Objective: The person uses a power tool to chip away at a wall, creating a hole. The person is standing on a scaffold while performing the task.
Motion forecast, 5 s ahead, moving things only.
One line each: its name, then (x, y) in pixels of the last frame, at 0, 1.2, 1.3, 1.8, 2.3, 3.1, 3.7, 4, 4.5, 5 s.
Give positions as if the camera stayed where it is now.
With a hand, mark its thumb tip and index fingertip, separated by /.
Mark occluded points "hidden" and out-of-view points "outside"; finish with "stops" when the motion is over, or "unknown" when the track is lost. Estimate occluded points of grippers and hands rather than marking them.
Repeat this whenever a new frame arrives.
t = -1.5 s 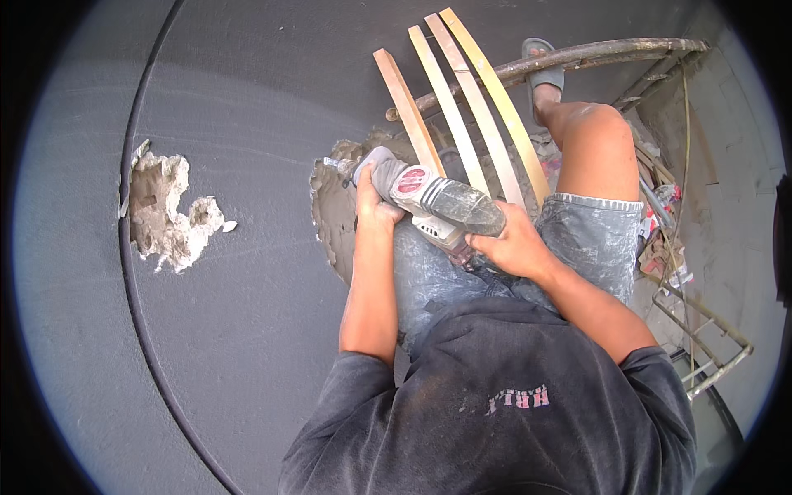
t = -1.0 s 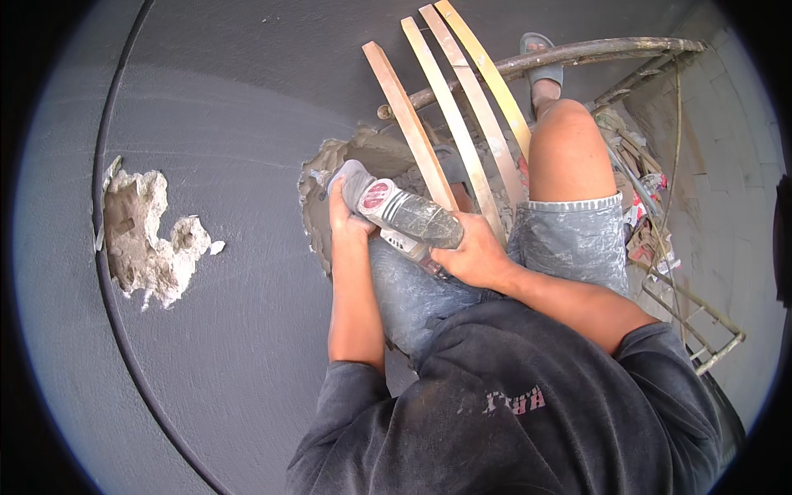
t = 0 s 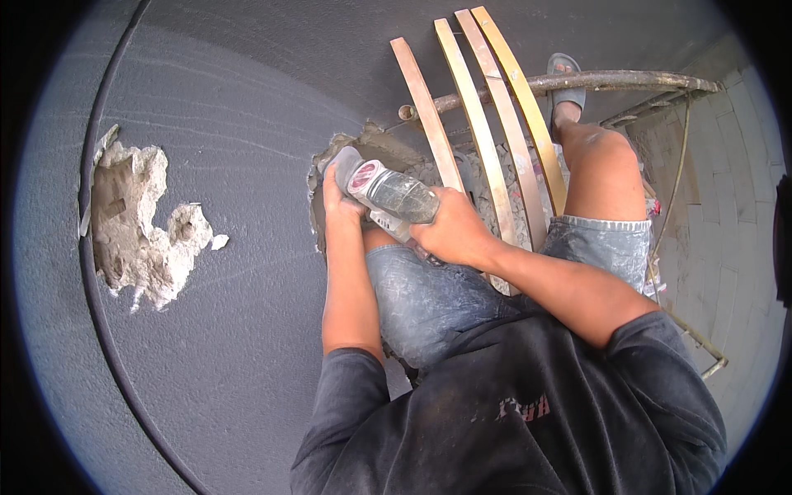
gray rotary hammer drill: (379, 189) (461, 205) (476, 204) (495, 214) (471, 225) (448, 249) (413, 257) (407, 250) (395, 233) (451, 226)
left hand: (333, 162)/(351, 154) (402, 154)/(422, 152) (418, 145)/(436, 144) (429, 151)/(446, 148) (398, 202)/(422, 189) (369, 217)/(394, 205) (340, 226)/(361, 215) (335, 223)/(355, 210) (330, 209)/(353, 195) (389, 184)/(412, 175)
right hand: (417, 227)/(417, 211) (520, 277)/(511, 261) (529, 288)/(524, 273) (565, 287)/(556, 269) (556, 255)/(547, 235) (536, 280)/(532, 243) (495, 300)/(486, 262) (484, 297)/(476, 271) (473, 271)/(464, 240) (526, 273)/(518, 249)

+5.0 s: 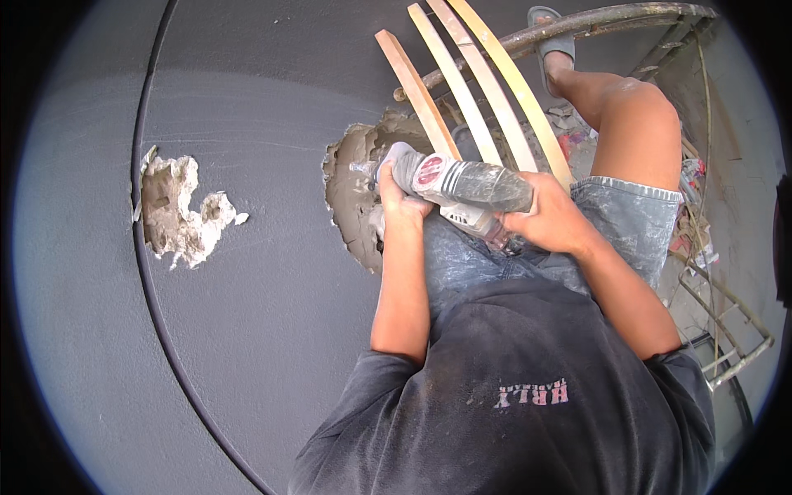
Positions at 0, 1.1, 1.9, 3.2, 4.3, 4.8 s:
gray rotary hammer drill: (441, 183) (399, 193) (392, 174) (431, 173) (404, 176) (400, 169)
left hand: (390, 154)/(411, 144) (352, 166)/(370, 160) (346, 153)/(368, 146) (383, 146)/(404, 139) (361, 152)/(379, 146) (359, 145)/(375, 140)
right hand: (507, 219)/(500, 196) (447, 233)/(445, 203) (432, 205)/(435, 178) (484, 212)/(479, 190) (439, 205)/(445, 188) (436, 193)/(439, 177)

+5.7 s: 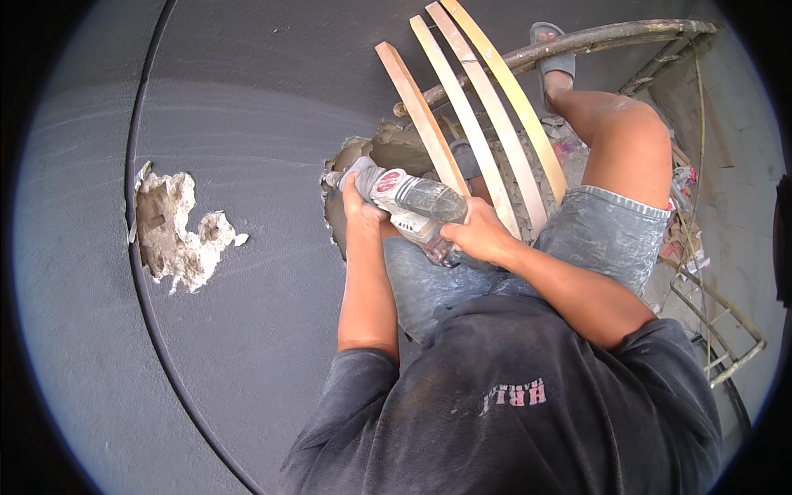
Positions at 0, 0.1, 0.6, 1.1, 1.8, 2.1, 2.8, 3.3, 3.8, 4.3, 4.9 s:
gray rotary hammer drill: (398, 196) (407, 211) (443, 221) (452, 215) (462, 224) (466, 253) (471, 270) (471, 268) (466, 275) (459, 277) (450, 276)
left hand: (353, 172)/(372, 165) (359, 181)/(379, 173) (383, 182)/(404, 174) (385, 190)/(405, 181) (402, 209)/(421, 199) (401, 236)/(428, 222) (404, 249)/(426, 234) (402, 246)/(421, 230) (398, 248)/(417, 232) (389, 248)/(410, 232) (382, 246)/(403, 228)
right hand: (445, 233)/(441, 218) (457, 252)/(451, 233) (512, 273)/(507, 251) (538, 257)/(523, 236) (554, 248)/(547, 229) (560, 282)/(553, 258) (566, 298)/(556, 272) (561, 301)/(556, 275) (556, 308)/(551, 286) (549, 315)/(546, 294) (540, 314)/(537, 295)

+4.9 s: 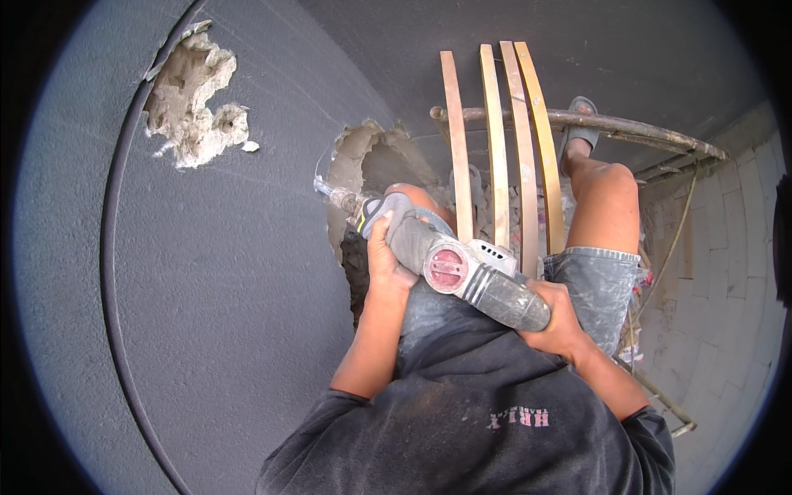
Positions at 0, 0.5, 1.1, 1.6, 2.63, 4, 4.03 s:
gray rotary hammer drill: (443, 261) (438, 247) (450, 239) (471, 254) (457, 241) (445, 245) (445, 247)
left hand: (383, 213)/(407, 205) (385, 201)/(404, 196) (397, 195)/(416, 191) (420, 205)/(440, 204) (406, 190)/(422, 189) (392, 185)/(412, 186) (391, 184)/(411, 185)
right hand: (518, 321)/(520, 301) (510, 304)/(508, 286) (520, 302)/(520, 275) (541, 315)/(547, 291) (519, 316)/(535, 280) (506, 316)/(505, 295) (505, 314)/(505, 294)

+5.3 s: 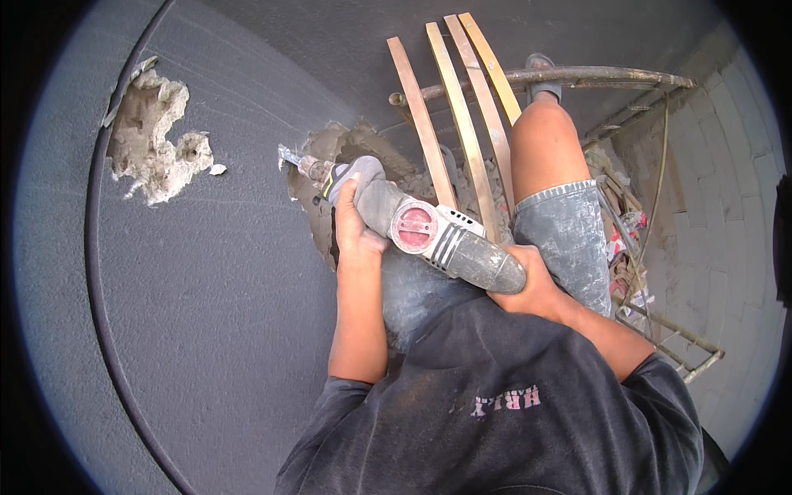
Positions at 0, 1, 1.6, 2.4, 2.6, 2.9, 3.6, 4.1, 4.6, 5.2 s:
gray rotary hammer drill: (412, 225) (426, 133) (437, 239) (461, 205) (503, 203) (451, 240) (436, 244) (429, 244) (421, 245) (414, 227)
left hand: (354, 174)/(375, 173) (357, 111)/(375, 105) (374, 201)/(398, 194) (400, 174)/(409, 168) (418, 166)/(424, 158) (389, 206)/(410, 197) (366, 208)/(390, 195) (362, 206)/(385, 192) (357, 203)/(376, 190) (350, 190)/(372, 180)
right hand: (489, 286)/(483, 265) (514, 158)/(505, 138) (528, 291)/(524, 262) (544, 267)/(546, 234) (557, 272)/(561, 240) (534, 293)/(535, 265) (524, 303)/(523, 277) (520, 305)/(518, 271) (515, 315)/(510, 267) (507, 291)/(503, 258)

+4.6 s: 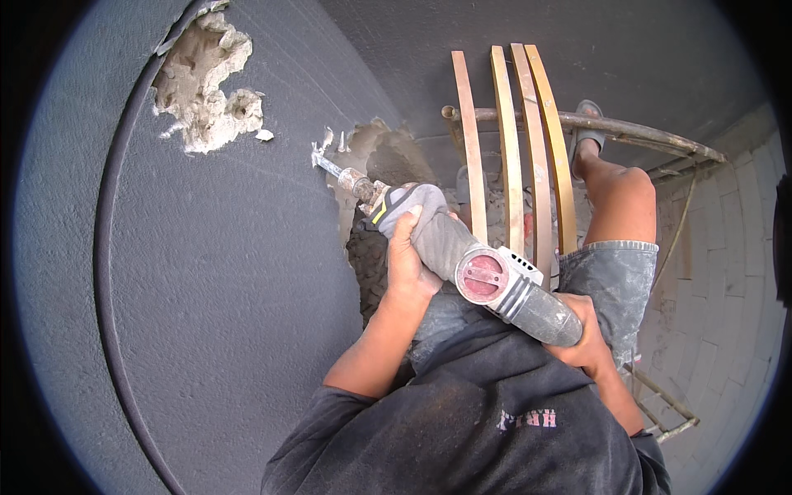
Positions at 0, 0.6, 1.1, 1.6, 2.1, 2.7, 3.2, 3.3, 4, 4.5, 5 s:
gray rotary hammer drill: (471, 265) (470, 246) (470, 230) (473, 244) (494, 229) (514, 264) (499, 295) (497, 293) (491, 293) (487, 294) (482, 292)
left hand: (417, 209)/(435, 200) (410, 194)/(431, 189) (400, 177)/(426, 173) (409, 191)/(434, 186) (421, 172)/(447, 169) (449, 216)/(473, 210) (428, 255)/(453, 241) (426, 255)/(451, 240) (417, 252)/(447, 237) (414, 245)/(446, 234) (410, 238)/(438, 226)
right hand: (542, 346)/(549, 300) (545, 323)/(546, 291) (554, 300)/(556, 262) (545, 316)/(543, 284) (578, 284)/(586, 240) (584, 328)/(598, 292) (566, 352)/(569, 325) (564, 352)/(567, 324) (557, 354)/(563, 325) (550, 349)/(558, 331) (548, 346)/(557, 326)

